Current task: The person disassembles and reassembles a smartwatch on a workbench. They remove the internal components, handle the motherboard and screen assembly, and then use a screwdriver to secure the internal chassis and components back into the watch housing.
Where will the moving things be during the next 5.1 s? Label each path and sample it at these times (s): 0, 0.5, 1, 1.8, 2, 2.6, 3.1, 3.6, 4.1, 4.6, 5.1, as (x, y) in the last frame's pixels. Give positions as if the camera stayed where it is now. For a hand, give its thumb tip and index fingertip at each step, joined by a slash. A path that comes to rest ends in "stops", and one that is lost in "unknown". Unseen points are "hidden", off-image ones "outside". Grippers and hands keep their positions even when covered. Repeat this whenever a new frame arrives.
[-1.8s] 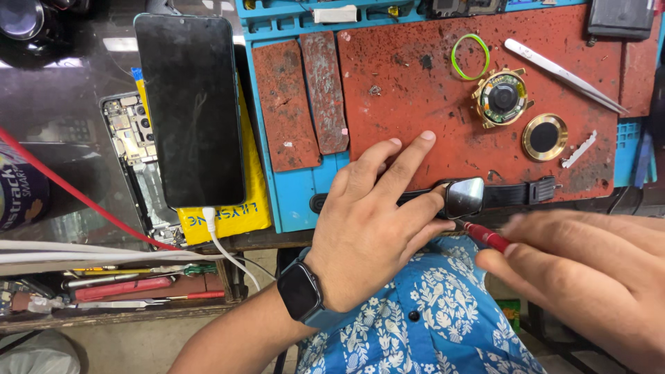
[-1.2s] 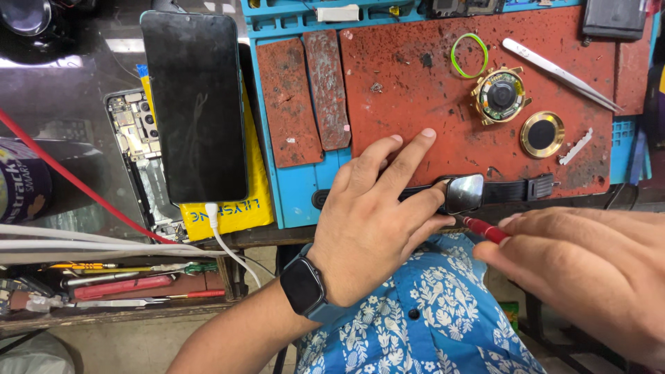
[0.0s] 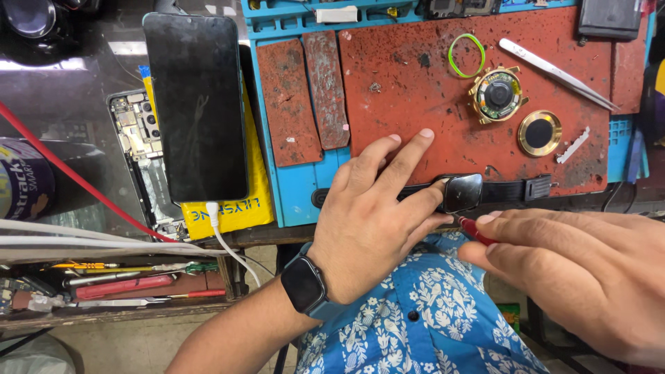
red precision screwdriver: (479, 233) (485, 234) (486, 232) (489, 236) (491, 238) (583, 276) (528, 203) (520, 213) (482, 237) (470, 229) (472, 235)
left hand: (442, 225)/(436, 193) (442, 223)/(437, 193) (441, 222)/(436, 191) (442, 225)/(438, 192) (443, 225)/(437, 193) (444, 224)/(433, 197) (445, 227)/(438, 195) (443, 225)/(445, 185) (430, 225)/(443, 187) (423, 214)/(441, 183) (424, 206)/(434, 183)
right hand: (511, 294)/(485, 237) (500, 290)/(501, 237) (493, 273)/(514, 242) (482, 247)/(515, 235) (480, 245)/(519, 245) (573, 254)/(570, 215) (473, 226)/(485, 175) (480, 227)/(490, 198) (480, 245)/(476, 219) (473, 239)/(468, 211) (475, 243)/(469, 211)

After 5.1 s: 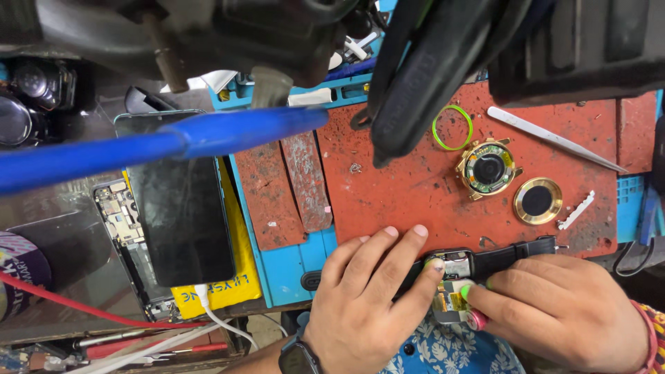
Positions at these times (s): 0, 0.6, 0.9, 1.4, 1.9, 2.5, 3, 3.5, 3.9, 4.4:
black smartwatch: (453, 268) (458, 268) (458, 270) (463, 272) (463, 274) (464, 275) (465, 274) (464, 279) stops
red precision screwdriver: (477, 319) (497, 297) (514, 272) (525, 245) (501, 264) (491, 258) (486, 252) (485, 258) (483, 253) (486, 257)
left hand: (422, 294)/(432, 266) (427, 298)/(439, 263) (444, 312)/(440, 269) (449, 317)/(439, 278) (448, 313)/(437, 280) (441, 311)/(439, 279) (436, 311)/(436, 282) stops
right hand: (481, 325)/(473, 293) (490, 309)/(480, 280) (493, 294)/(492, 265) (495, 265)/(494, 251) (478, 318)/(465, 229) (467, 314)/(462, 213) (469, 309)/(448, 202) (459, 316)/(449, 214) (457, 306)/(451, 206) (457, 307)/(452, 211)

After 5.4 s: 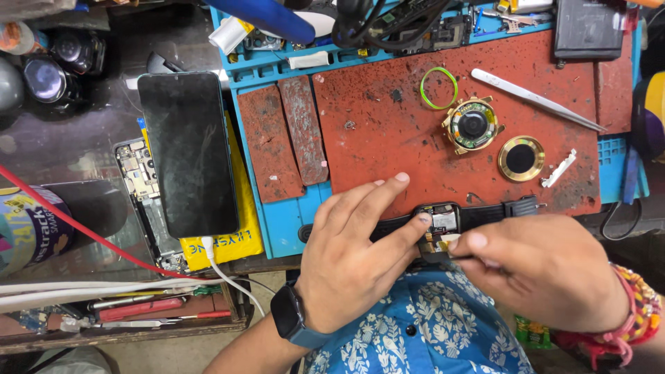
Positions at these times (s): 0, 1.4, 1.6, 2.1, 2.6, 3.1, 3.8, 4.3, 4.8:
red precision screwdriver: hidden (488, 254) (489, 245) (482, 228) (487, 221) (487, 226) (483, 233) (480, 232) (481, 225)
right hand: (464, 263)/(467, 229) (462, 264)/(469, 220) (462, 260)/(464, 213) (463, 257)/(458, 209) (469, 257)/(471, 196) (468, 252)/(470, 198) (465, 251)/(468, 207) (465, 250)/(466, 206) (466, 251)/(466, 199)

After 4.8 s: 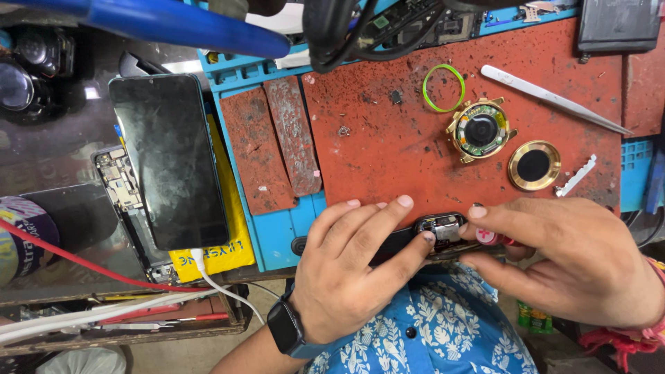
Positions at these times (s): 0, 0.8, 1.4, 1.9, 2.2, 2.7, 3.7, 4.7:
red precision screwdriver: (492, 237) (616, 171) (444, 104) (435, 109) (479, 133) (507, 195) (514, 221) (502, 232)
left hand: (411, 258)/(425, 238) (418, 263)/(416, 237) (419, 263)/(419, 237) (419, 264)/(418, 238) (422, 270)/(416, 242) (394, 227)/(379, 186) (399, 228)/(392, 211) (401, 231)/(391, 199)
right hand: (473, 263)/(476, 208) (575, 192)/(564, 173) (469, 90)/(463, 79) (450, 102)/(450, 82) (517, 124)/(510, 104) (551, 199)/(543, 167) (552, 227)/(541, 201) (535, 239)/(528, 209)

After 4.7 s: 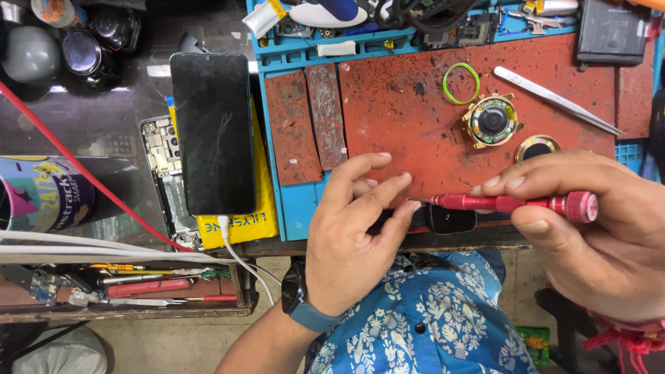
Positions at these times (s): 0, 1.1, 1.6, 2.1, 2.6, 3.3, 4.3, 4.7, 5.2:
black smartwatch: (452, 218) (456, 212) (457, 217) (454, 217) (451, 214) (449, 227) (448, 231) stops
red precision screwdriver: (503, 204) (580, 193) (550, 222) (519, 224) (507, 227) (461, 192) hidden hidden hidden
left hand: (412, 210)/(406, 179) (439, 244)/(457, 220) (434, 255)/(442, 248) (432, 254)/(439, 244) (429, 252)/(436, 242) stops
right hand: (530, 208)/(525, 184) (647, 200)/(632, 197) (567, 229)/(572, 203) (524, 239)/(530, 204) (503, 246)/(508, 215) (453, 225)/(459, 179) (466, 239)/(451, 198) (456, 228)/(462, 193) (469, 236)/(464, 198)

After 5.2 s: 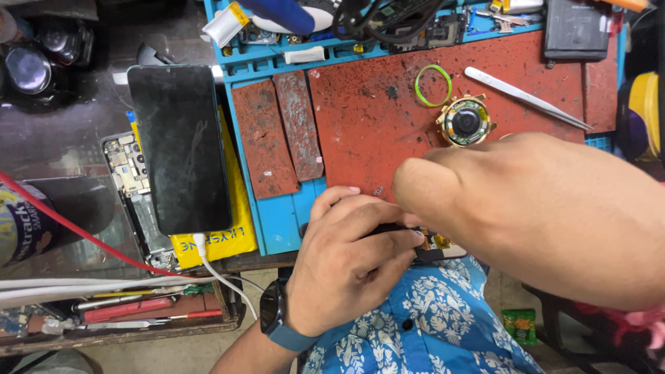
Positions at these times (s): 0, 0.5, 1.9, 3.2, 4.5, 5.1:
black smartwatch: (429, 237) (428, 234) (436, 220) (442, 222) (434, 227) (430, 224)
red precision screwdriver: hidden hidden (461, 214) (488, 222) (466, 229) (459, 223)
left hand: (407, 256)/(416, 242) (411, 258)/(417, 241) (423, 245)/(421, 172) (428, 251)/(424, 192) (429, 253)/(412, 239) (429, 252)/(403, 252)
right hand: (448, 238)/(441, 201) (442, 235)/(438, 199) (448, 250)/(448, 164) (449, 249)/(455, 188) (455, 254)/(442, 205) (452, 250)/(441, 199)

